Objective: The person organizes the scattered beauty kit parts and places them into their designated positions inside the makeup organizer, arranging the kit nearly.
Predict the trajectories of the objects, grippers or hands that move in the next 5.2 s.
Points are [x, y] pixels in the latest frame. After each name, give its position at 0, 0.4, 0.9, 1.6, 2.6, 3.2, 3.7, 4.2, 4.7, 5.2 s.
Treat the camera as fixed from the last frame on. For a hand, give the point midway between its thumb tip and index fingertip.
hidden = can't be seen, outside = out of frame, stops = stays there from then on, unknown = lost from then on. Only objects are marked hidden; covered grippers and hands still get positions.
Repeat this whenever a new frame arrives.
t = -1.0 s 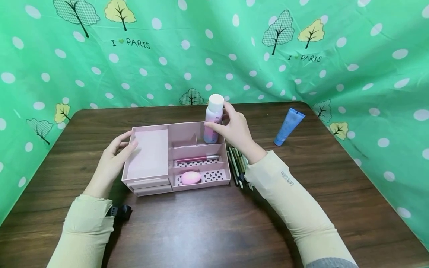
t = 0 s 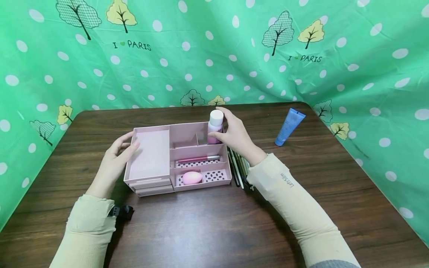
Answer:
right hand: [219, 121] [222, 116] [243, 108] [270, 104] [299, 98] [312, 100] [316, 103] [316, 105] [310, 109] [305, 112]

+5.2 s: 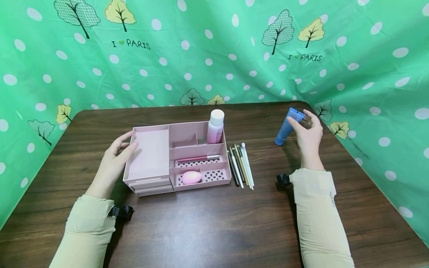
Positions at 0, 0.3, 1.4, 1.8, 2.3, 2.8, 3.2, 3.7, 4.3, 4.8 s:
blue cosmetic tube: [289, 126] [289, 126] [289, 125] [289, 126] [289, 125] [290, 124] [288, 121] [285, 116] [283, 111] [282, 110]
right hand: [305, 112] [302, 114] [292, 123] [291, 127] [290, 127] [292, 125] [289, 122] [286, 117] [283, 112] [283, 111]

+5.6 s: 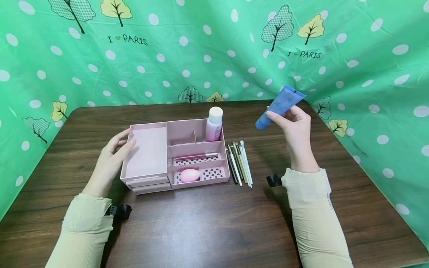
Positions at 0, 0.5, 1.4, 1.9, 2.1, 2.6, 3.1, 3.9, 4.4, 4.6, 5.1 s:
blue cosmetic tube: [280, 106] [276, 107] [265, 110] [249, 116] [244, 116] [226, 115] [211, 115] [192, 119] [189, 126] [189, 125] [188, 131]
right hand: [278, 108] [274, 109] [262, 112] [247, 117] [241, 117] [224, 116] [210, 117] [193, 122] [190, 127] [191, 127] [191, 130]

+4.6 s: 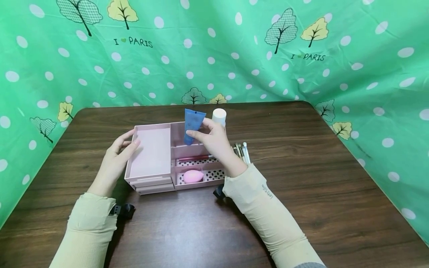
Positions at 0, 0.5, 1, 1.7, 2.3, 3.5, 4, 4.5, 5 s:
blue cosmetic tube: [192, 126] [191, 132] stops
right hand: [194, 128] [194, 131] [194, 135] [196, 131] [198, 131] [202, 122] [204, 119] [207, 120] [214, 124]

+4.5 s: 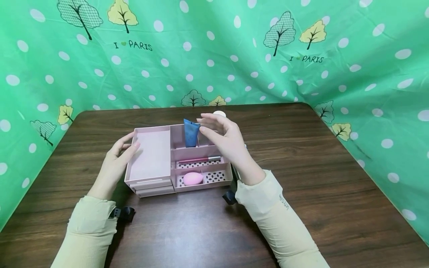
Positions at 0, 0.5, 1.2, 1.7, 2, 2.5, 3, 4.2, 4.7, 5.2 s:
right hand: [206, 122] [214, 126] [228, 133] [241, 131] [247, 134] [250, 138] [251, 139] [250, 142] [249, 143] [247, 146]

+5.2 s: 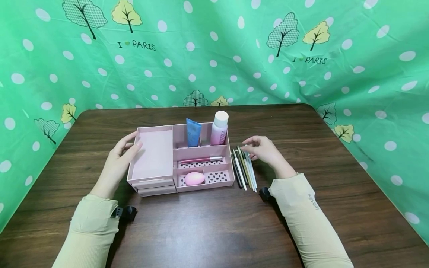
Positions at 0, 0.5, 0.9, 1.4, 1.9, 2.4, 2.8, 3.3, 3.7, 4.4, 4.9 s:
white makeup brush: [251, 167] [251, 167] [251, 167] [252, 167] [255, 170] [256, 168] [256, 164] [256, 162] [251, 160] [236, 156] [226, 152]
right hand: [249, 147] [250, 149] [254, 150] [255, 153] [257, 154] [258, 151] [259, 146] [258, 142] [253, 140] [240, 134] [230, 128]

